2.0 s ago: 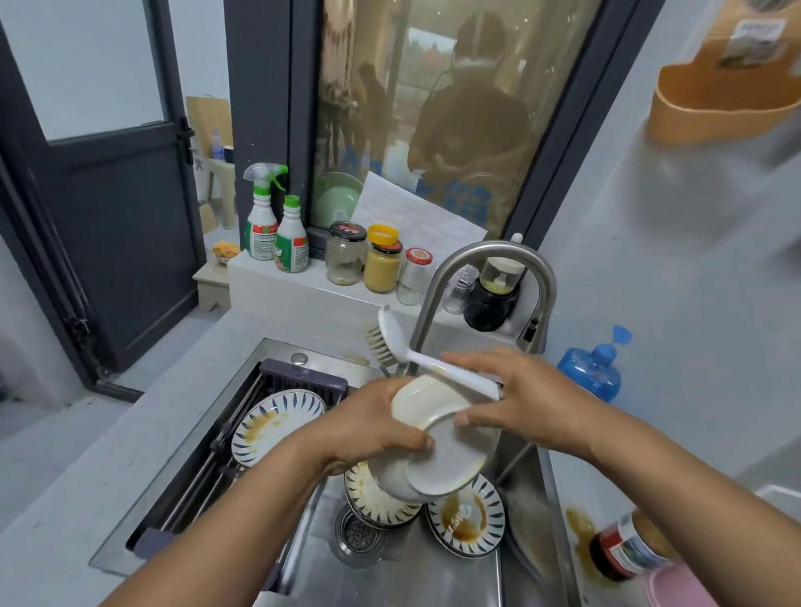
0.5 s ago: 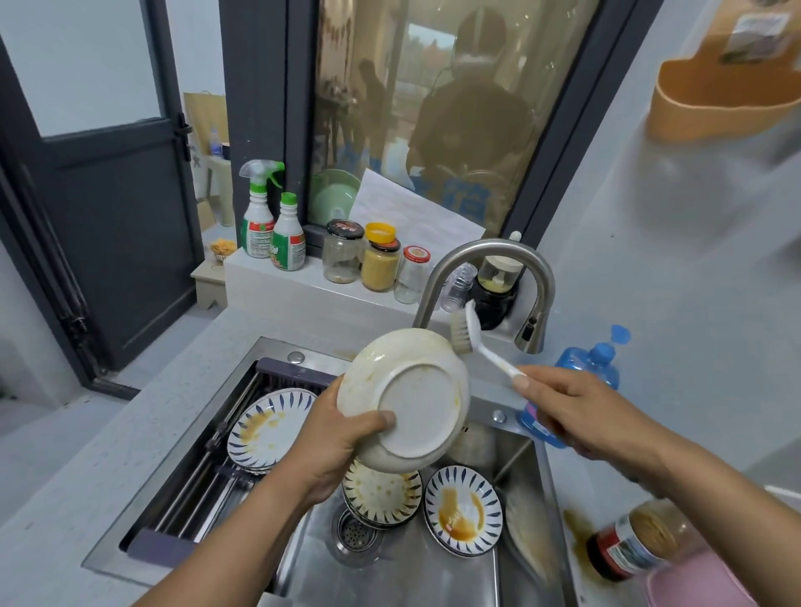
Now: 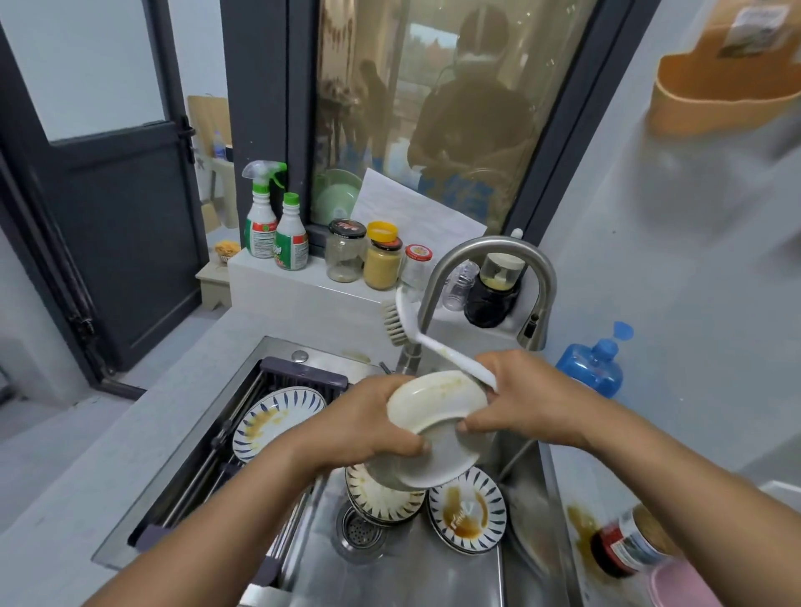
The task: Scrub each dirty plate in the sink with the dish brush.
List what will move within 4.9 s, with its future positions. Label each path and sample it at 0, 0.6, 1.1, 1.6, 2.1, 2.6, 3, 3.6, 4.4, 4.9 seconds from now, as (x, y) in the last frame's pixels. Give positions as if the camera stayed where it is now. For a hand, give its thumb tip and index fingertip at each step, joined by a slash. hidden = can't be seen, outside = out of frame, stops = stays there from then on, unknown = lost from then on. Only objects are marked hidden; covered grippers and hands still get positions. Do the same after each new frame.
white dish brush: (448, 354) (495, 369) (495, 369) (477, 342) (442, 387) (465, 362) (498, 369) (449, 376) (523, 393) (467, 429)
blue-petal patterned plate: (432, 431) (413, 402) (408, 403) (430, 412) (418, 425) (411, 405) (391, 371) (413, 392) (399, 389) (406, 443)
left hand: (423, 447)/(434, 400) (408, 416)/(393, 378) (399, 430)/(399, 392) (425, 433)/(422, 386) (405, 425)/(406, 389) (416, 425)/(405, 395) (382, 369)/(377, 345) (382, 372)/(396, 361) (375, 390)/(389, 367) (420, 463)/(432, 443)
right hand: (460, 428)/(471, 400) (518, 374)/(491, 353) (519, 371)/(493, 359) (470, 416)/(482, 395) (464, 389)/(437, 361) (492, 366)/(467, 356) (528, 371)/(503, 359) (470, 381)/(454, 360) (547, 395)/(527, 395) (484, 440)/(469, 425)

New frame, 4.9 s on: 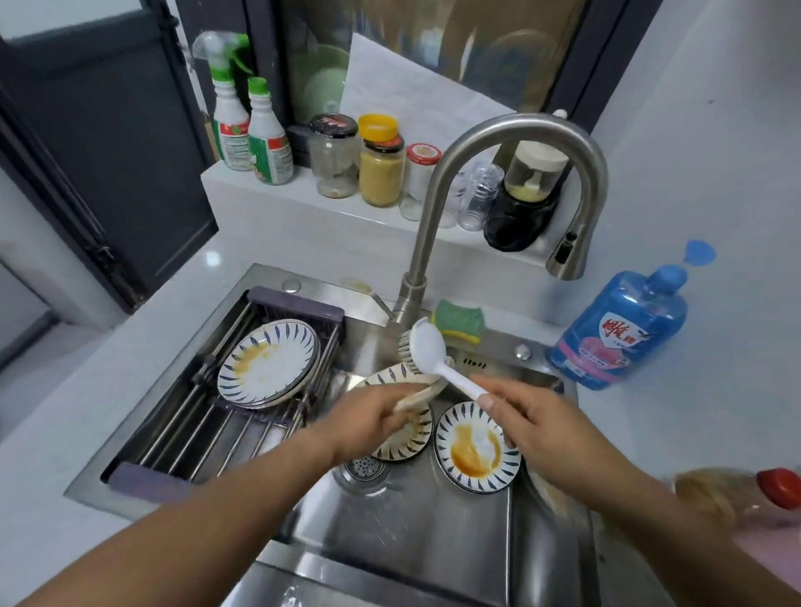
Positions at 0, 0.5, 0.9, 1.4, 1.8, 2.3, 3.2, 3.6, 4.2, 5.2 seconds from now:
white dish brush: (461, 383) (440, 419) (442, 428) (461, 428) (500, 429) (504, 458) (505, 461) (525, 471) (476, 423) (485, 447)
blue-petal patterned plate: (400, 388) (381, 404) (385, 408) (390, 407) (384, 421) stops
blue-petal patterned plate: (477, 447) (477, 447) (477, 447) (477, 447) (477, 447) (473, 445) (474, 445) (486, 432) (449, 369) (428, 372)
left hand: (411, 413)/(427, 390) (366, 439)/(408, 427) (373, 447)/(409, 434) (409, 467)/(418, 436) (446, 455)/(453, 463) (458, 463)/(462, 461) (471, 461)/(457, 461) (461, 469)/(476, 446) (409, 421)/(436, 380) (411, 457)/(423, 393)
right hand: (481, 398)/(464, 379) (459, 425)/(447, 418) (456, 434)/(446, 431) (470, 437)/(462, 434) (509, 442)/(498, 442) (511, 471)/(501, 476) (511, 473)/(500, 476) (543, 479)/(530, 478) (499, 437)/(481, 407) (506, 463)/(485, 448)

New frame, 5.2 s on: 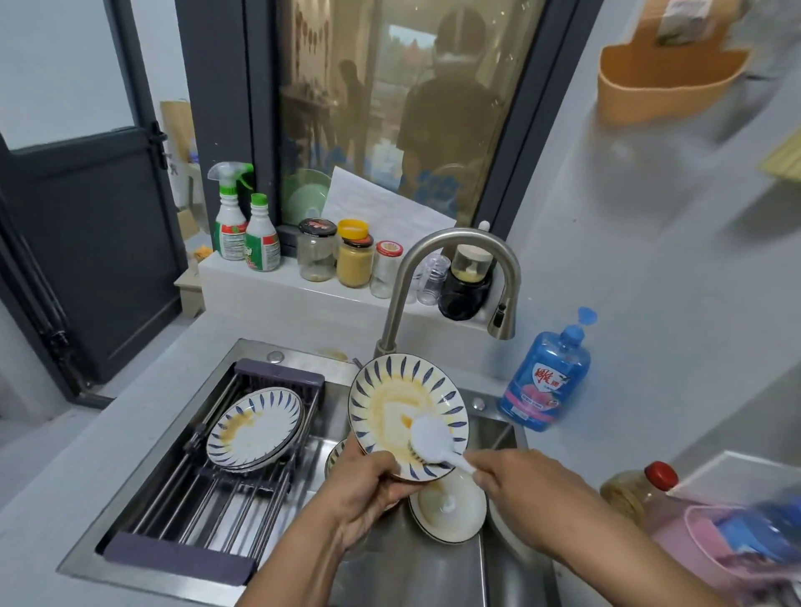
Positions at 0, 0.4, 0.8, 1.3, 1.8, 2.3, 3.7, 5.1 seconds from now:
white dish brush: (458, 461) (481, 436) (414, 445) (474, 406) (476, 408) (472, 416) (393, 415) (472, 339)
blue-petal patterned plate: (408, 415) (419, 425) (417, 416) (408, 415) (403, 403) (398, 395) (412, 399) (405, 391)
left hand: (402, 480)/(407, 428) (406, 487)/(413, 434) (413, 493)/(426, 448) (386, 473)/(401, 424) (392, 434)/(392, 406) (376, 406)/(393, 401) (334, 378)/(412, 400) (394, 412)/(400, 409)
right hand: (474, 469)/(458, 463) (498, 448)/(485, 447) (428, 449)/(409, 427) (503, 414)/(480, 396) (512, 424)/(482, 406) (497, 435)/(472, 413) (407, 425)/(393, 398) (461, 384)/(461, 384)

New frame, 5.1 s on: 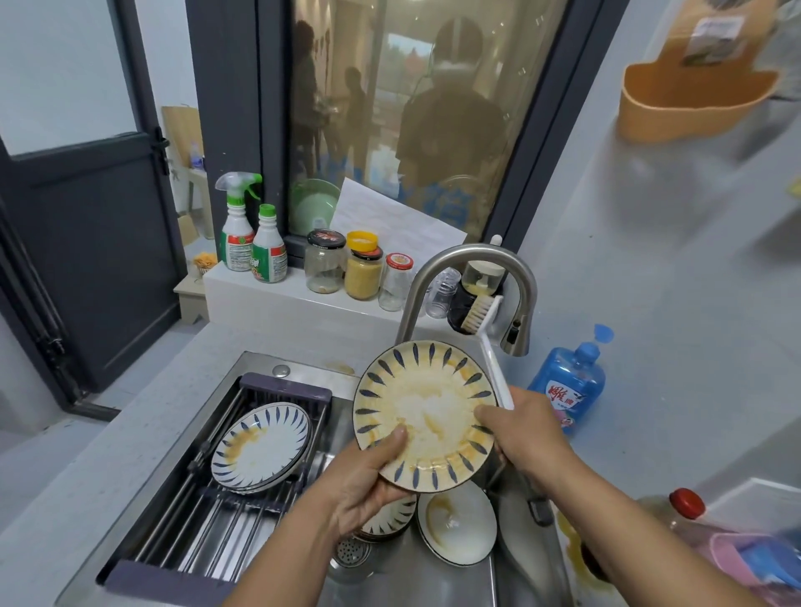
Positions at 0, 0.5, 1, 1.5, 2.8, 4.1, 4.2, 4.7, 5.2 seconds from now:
white dish brush: (492, 360) (475, 376) (479, 428) (475, 391) (499, 371) (436, 390) (429, 397) (467, 371) (495, 357)
blue-petal patterned plate: (424, 415) (431, 424) (400, 432) (413, 436) (421, 419) (405, 428) (402, 429) (402, 417) (418, 403)
left hand: (412, 437)/(416, 432) (384, 409)/(406, 426) (405, 444)/(389, 405) (419, 472)/(404, 425) (414, 459)/(410, 402) (408, 437)/(392, 403) (404, 436)/(388, 401) (401, 439)/(383, 402) (410, 430)/(401, 385)
right hand: (481, 408)/(481, 408) (477, 411)/(467, 390) (484, 455)/(474, 405) (490, 388)/(469, 374) (474, 408)/(480, 378) (458, 393)/(435, 365) (451, 400)/(428, 367) (487, 374)/(466, 370) (462, 404)/(469, 388)

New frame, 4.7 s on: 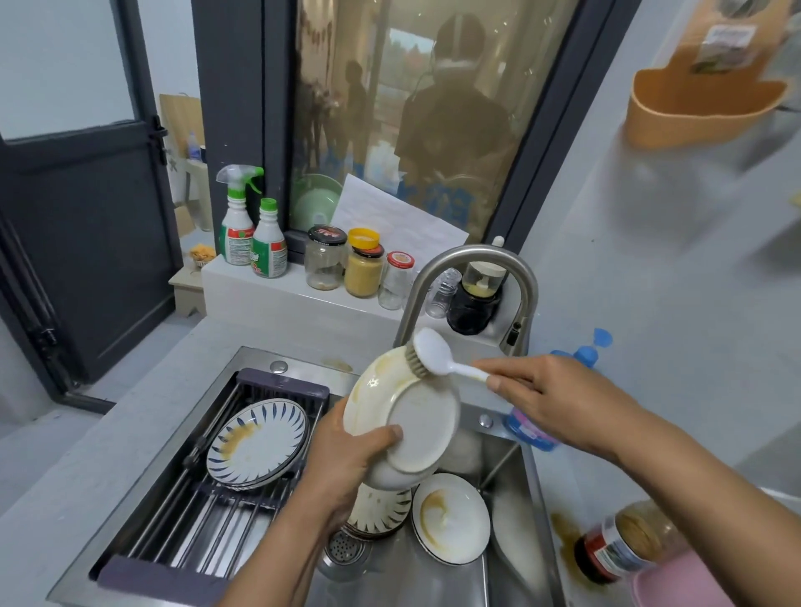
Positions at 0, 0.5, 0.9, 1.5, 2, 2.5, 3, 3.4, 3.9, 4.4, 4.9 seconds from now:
white dish brush: (469, 372) (498, 358) (455, 359) (433, 399) (452, 380) (489, 360) (452, 346) (479, 353) (481, 372) (492, 390) (479, 411)
blue-petal patterned plate: (403, 417) (420, 403) (418, 425) (410, 427) (402, 430) (410, 403) (415, 421) (400, 403) (402, 406) (384, 398) (379, 410)
left hand: (401, 438)/(384, 401) (413, 431)/(403, 384) (414, 443)/(415, 407) (409, 438)/(397, 400) (409, 453)/(390, 416) (397, 426)/(393, 383) (409, 438)/(406, 397) (404, 435)/(391, 397) (407, 428)/(389, 387) (381, 410)/(375, 381) (355, 402)/(369, 394)
right hand: (490, 376)/(468, 371) (464, 405)/(471, 389) (457, 380)/(444, 341) (451, 403)/(429, 372) (470, 377)/(447, 365) (453, 387)/(480, 394) (462, 357)/(450, 337) (492, 351)/(473, 339) (498, 372)/(482, 368) (507, 389)/(486, 391) (495, 418)/(477, 393)

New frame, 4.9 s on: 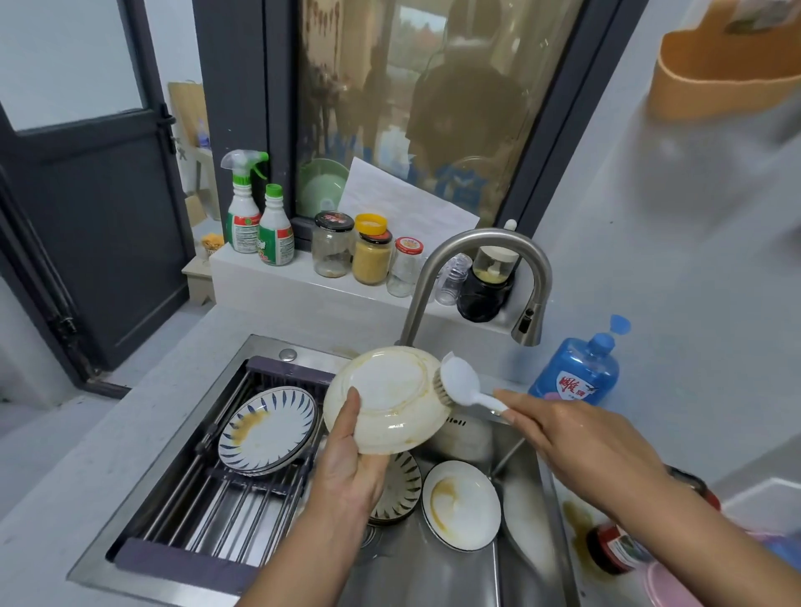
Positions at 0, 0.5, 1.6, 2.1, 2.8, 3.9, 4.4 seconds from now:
white dish brush: (489, 402) (455, 426) (467, 383) (452, 408) (435, 481) (486, 499) (492, 504)
blue-petal patterned plate: (387, 399) (403, 414) (416, 418) (404, 431) (376, 470) stops
left hand: (362, 391)/(376, 383) (376, 392)/(392, 388) (386, 398)/(404, 390) (413, 427)/(414, 410) (386, 522)/(413, 492) (451, 525)/(438, 545) (440, 530)/(434, 530)
right hand: (506, 409)/(487, 383) (469, 432)/(455, 400) (483, 389)/(465, 375) (466, 414)/(453, 408) (447, 486)/(440, 487) (483, 518)/(480, 515) (492, 523)/(493, 533)

